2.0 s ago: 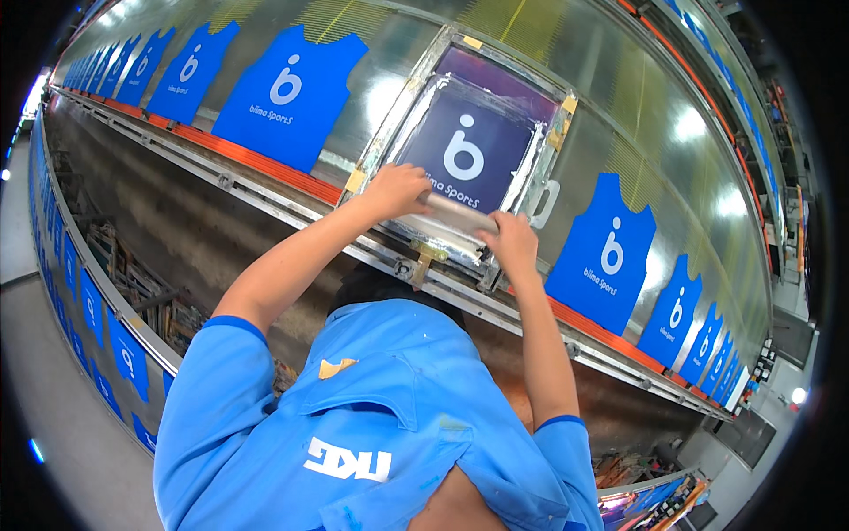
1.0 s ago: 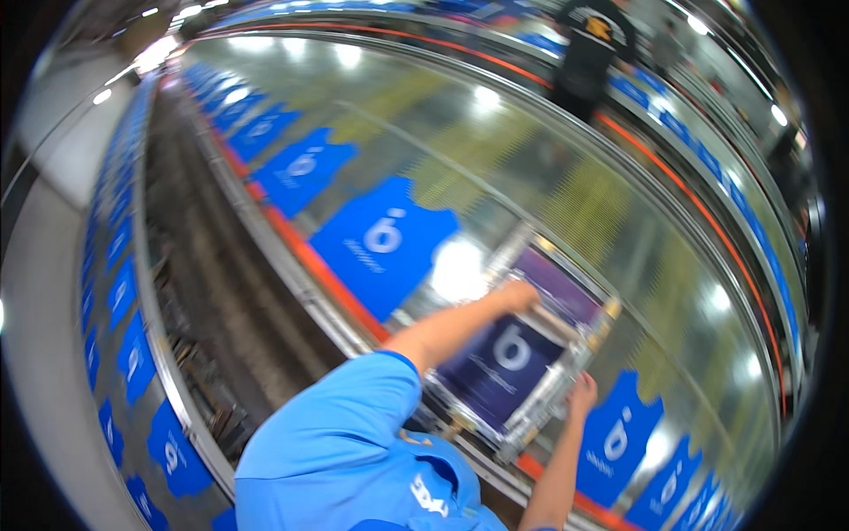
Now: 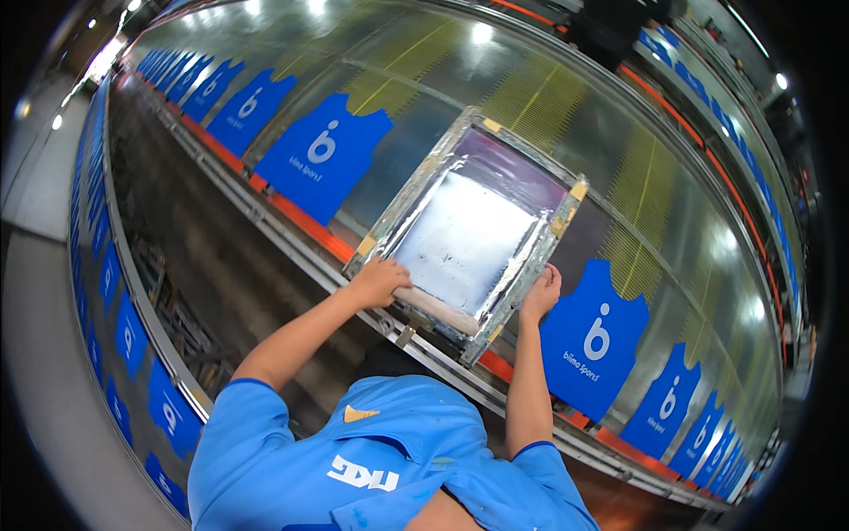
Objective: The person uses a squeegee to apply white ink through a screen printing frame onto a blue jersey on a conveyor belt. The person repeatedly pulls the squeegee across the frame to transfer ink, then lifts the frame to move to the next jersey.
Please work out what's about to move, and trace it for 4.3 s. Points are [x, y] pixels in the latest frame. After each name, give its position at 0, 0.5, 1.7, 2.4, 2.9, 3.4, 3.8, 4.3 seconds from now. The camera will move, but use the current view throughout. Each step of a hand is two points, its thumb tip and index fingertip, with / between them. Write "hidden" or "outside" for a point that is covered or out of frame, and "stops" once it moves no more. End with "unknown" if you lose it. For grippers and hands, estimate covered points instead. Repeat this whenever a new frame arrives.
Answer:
wooden-handled squeegee: [434, 309] [494, 211] [440, 286] [478, 236] [470, 247] [508, 201] [431, 294] [450, 281]
left hand: [392, 295]/[407, 287] [457, 205]/[465, 201] [397, 265]/[414, 261] [443, 224]/[448, 218] [434, 235]/[440, 228] [474, 192]/[479, 183] [402, 272]/[411, 267] [431, 285]/[422, 260]
right hand: [548, 272]/[547, 268] [542, 266]/[551, 257] [473, 318]/[477, 302] [502, 261]/[514, 258] [499, 276]/[508, 267] [528, 226]/[541, 227] [463, 318]/[470, 310] [458, 301]/[478, 298]

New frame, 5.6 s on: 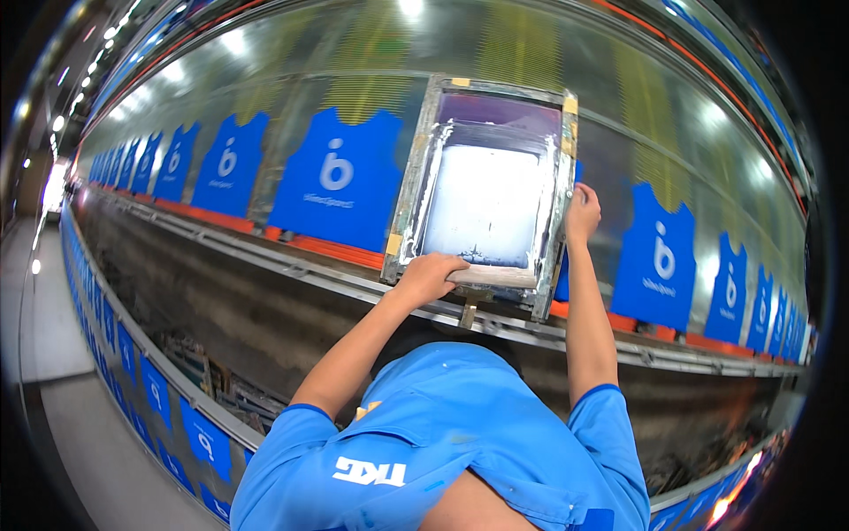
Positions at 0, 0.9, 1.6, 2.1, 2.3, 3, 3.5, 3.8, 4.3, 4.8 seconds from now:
wooden-handled squeegee: [486, 276] [359, 159] [338, 209] [331, 200] [369, 130] [330, 238] [377, 122] [362, 162] [335, 225] [358, 160]
metal screen printing frame: [487, 194] [344, 167] stops
left hand: [449, 282]/[459, 265] [325, 166]/[331, 158] [309, 209]/[316, 202] [302, 201]/[311, 193] [335, 138]/[343, 128] [298, 237]/[308, 227] [344, 130]/[353, 120] [330, 164]/[334, 159] [315, 230]/[309, 219] [340, 170]/[339, 159]
right hand: [576, 188]/[576, 184] [419, 172]/[426, 163] [375, 216]/[378, 211] [370, 207]/[374, 207] [392, 145]/[405, 140] [366, 244]/[364, 237] [402, 132]/[418, 127] [390, 172]/[403, 164] [358, 238]/[369, 229] [406, 164]/[423, 158]

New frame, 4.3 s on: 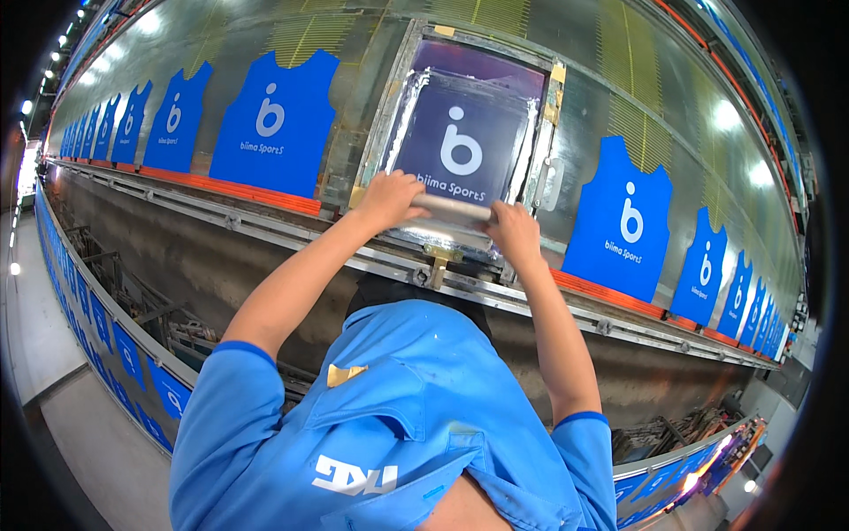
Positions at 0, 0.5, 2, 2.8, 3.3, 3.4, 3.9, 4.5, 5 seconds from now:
wooden-handled squeegee: [452, 210] [480, 133] [441, 227] [487, 90] [445, 230] [441, 245] [488, 87] [453, 214] [493, 94]
left hand: [425, 214]/[414, 198] [461, 143]/[447, 124] [397, 231]/[406, 217] [445, 97]/[449, 81] [398, 226]/[411, 218] [394, 238]/[408, 229] [448, 90]/[451, 77] [409, 207]/[417, 197] [452, 96]/[454, 83]
right hand: [480, 228]/[495, 219] [544, 155]/[552, 148] [546, 160]/[543, 155] [514, 110]/[527, 104] [491, 244]/[489, 233] [490, 257]/[487, 245] [517, 108]/[531, 103] [493, 224]/[497, 210] [518, 114]/[534, 111]

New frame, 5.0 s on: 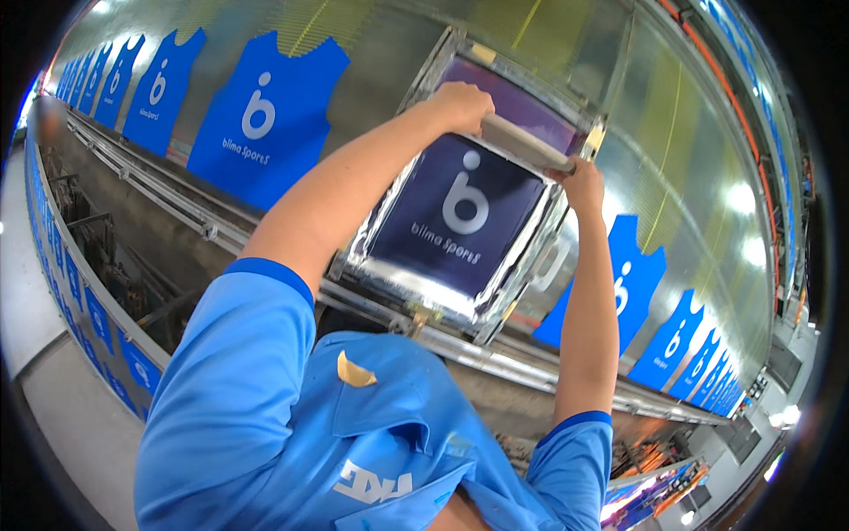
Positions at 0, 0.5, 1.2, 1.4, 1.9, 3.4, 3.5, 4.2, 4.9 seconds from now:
wooden-handled squeegee: [523, 143] [432, 284] [487, 191] [510, 133] [454, 267] [519, 132] [517, 133] [412, 310] [500, 171]
left hand: [475, 136]/[480, 121] [387, 274]/[401, 262] [470, 202]/[457, 169] [490, 141]/[490, 117] [417, 268]/[441, 253] [465, 129]/[479, 106] [465, 127]/[478, 105] [357, 290]/[376, 284] [448, 153]/[457, 140]
right hand: [545, 172]/[563, 171] [477, 304]/[482, 293] [546, 223]/[552, 215] [554, 231]/[560, 228] [569, 215]/[570, 208] [558, 169]/[574, 154] [553, 167]/[570, 156] [463, 336]/[465, 324] [534, 204]/[551, 203]

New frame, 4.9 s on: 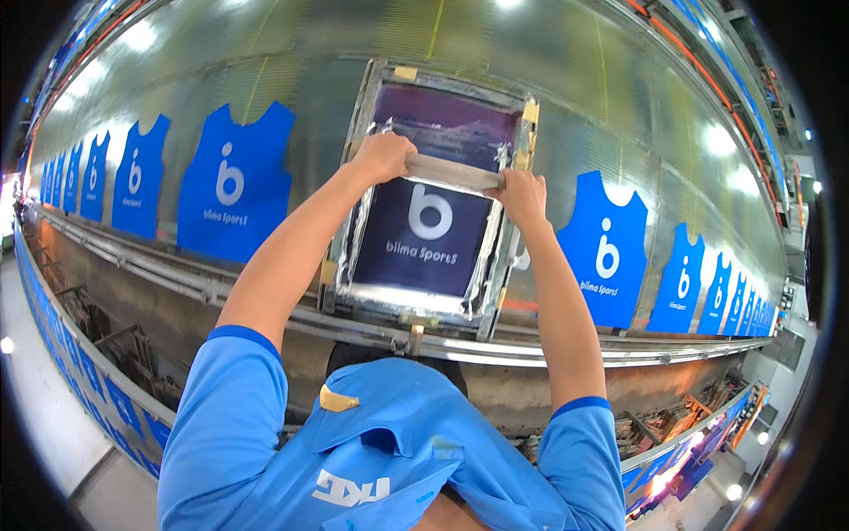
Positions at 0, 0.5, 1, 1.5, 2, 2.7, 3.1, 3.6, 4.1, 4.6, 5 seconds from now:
wooden-handled squeegee: [452, 174] [432, 242] [457, 142] [414, 294] [431, 255] [443, 168] [418, 302] [244, 253] [222, 259] [203, 268] [195, 268]
metal screen printing frame: [432, 200] [432, 200] [432, 200] [432, 200] [432, 200] [427, 195] [425, 192] [255, 174] [250, 168] [262, 148] [264, 146]
left hand: [406, 172]/[410, 159] [385, 245]/[392, 233] [412, 145]/[413, 130] [374, 295]/[378, 280] [410, 264]/[394, 240] [402, 177]/[414, 158] [378, 311]/[397, 296] [217, 259]/[221, 249] [192, 259]/[200, 247] [190, 263]/[196, 248] [185, 264]/[190, 250]
right hand: [488, 191]/[502, 186] [474, 254]/[479, 242] [489, 160]/[505, 155] [460, 300]/[463, 290] [457, 266]/[467, 249] [517, 189]/[523, 185] [530, 181]/[534, 176] [320, 168]/[330, 161] [285, 176]/[301, 167] [272, 184]/[280, 175] [264, 185]/[268, 184]

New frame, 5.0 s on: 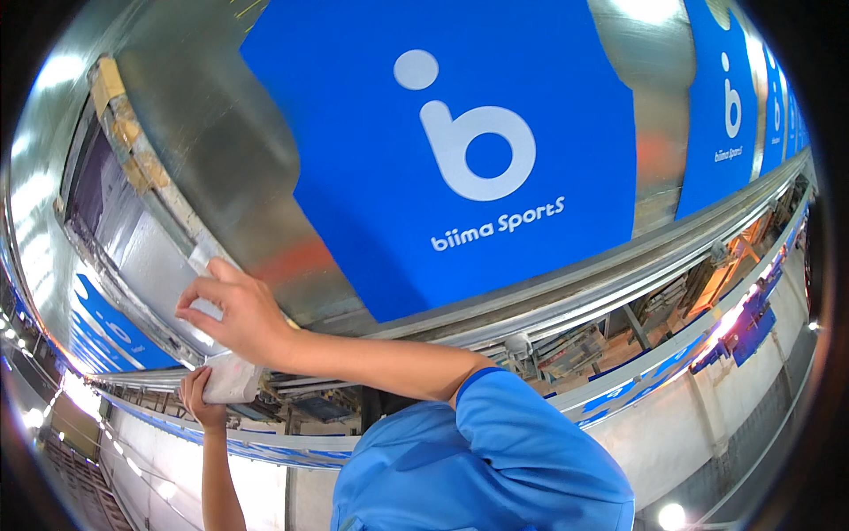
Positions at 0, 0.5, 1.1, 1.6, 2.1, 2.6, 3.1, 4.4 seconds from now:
wooden-handled squeegee: [228, 380] [228, 384] [223, 393] [223, 396] [226, 378] [246, 358] [154, 288] [204, 346]
metal screen printing frame: [149, 239] [140, 225] [140, 218] [143, 216] [153, 229] [155, 284] [164, 280] [157, 302]
left hand: [217, 385]/[208, 371] [217, 385]/[208, 373] [217, 385]/[206, 372] [218, 386]/[207, 374] [216, 380]/[207, 369] [221, 391]/[213, 375] [144, 312]/[135, 302] [187, 355]/[181, 343]
right hand: [186, 315]/[190, 306] [194, 302]/[184, 288] [190, 295]/[175, 276] [189, 299]/[178, 283] [193, 265]/[182, 240] [208, 242]/[207, 226] [242, 222]/[243, 198] [244, 343]/[225, 336]

